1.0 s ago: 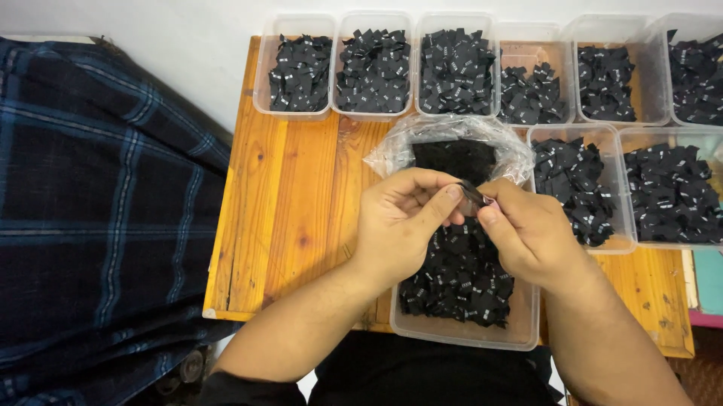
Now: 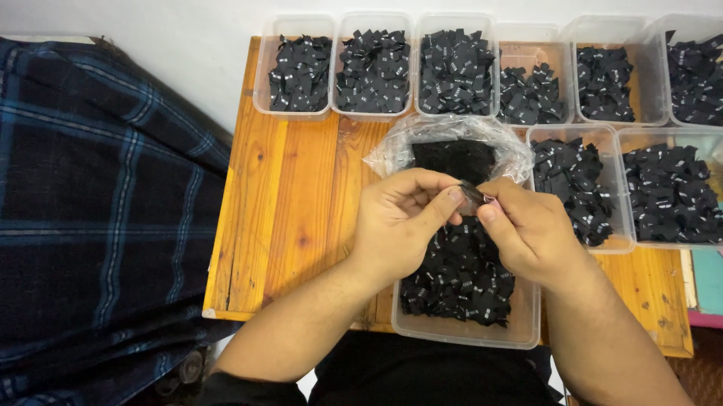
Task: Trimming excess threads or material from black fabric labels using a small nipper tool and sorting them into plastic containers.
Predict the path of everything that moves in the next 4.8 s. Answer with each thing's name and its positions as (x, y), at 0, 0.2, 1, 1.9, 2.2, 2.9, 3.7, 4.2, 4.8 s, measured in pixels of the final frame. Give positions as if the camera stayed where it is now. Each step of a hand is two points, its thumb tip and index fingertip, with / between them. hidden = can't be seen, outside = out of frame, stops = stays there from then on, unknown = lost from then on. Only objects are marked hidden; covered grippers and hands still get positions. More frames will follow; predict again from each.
pink thread nipper: (483, 200) (482, 199) (487, 193) (517, 205) (521, 207) (525, 187) (525, 188) (487, 196) (484, 204)
small black fabric label: (463, 186) (464, 187) (467, 185) (473, 196) (481, 215) (481, 205) (477, 191) (459, 183) (446, 187)
left hand: (458, 189)/(463, 186) (460, 189)/(463, 184) (458, 188)/(462, 180) (473, 206)/(468, 154) (483, 227)/(480, 151) (482, 217)/(476, 157) (468, 194)/(471, 181) (455, 183)/(458, 176) (449, 186)/(454, 185)
right hand: (487, 204)/(474, 205) (487, 201)/(475, 204) (494, 194)/(479, 198) (486, 210)/(490, 219) (488, 214)/(489, 215) (493, 198)/(484, 189) (487, 192)/(489, 183) (490, 201)/(478, 203) (481, 206)/(472, 208)

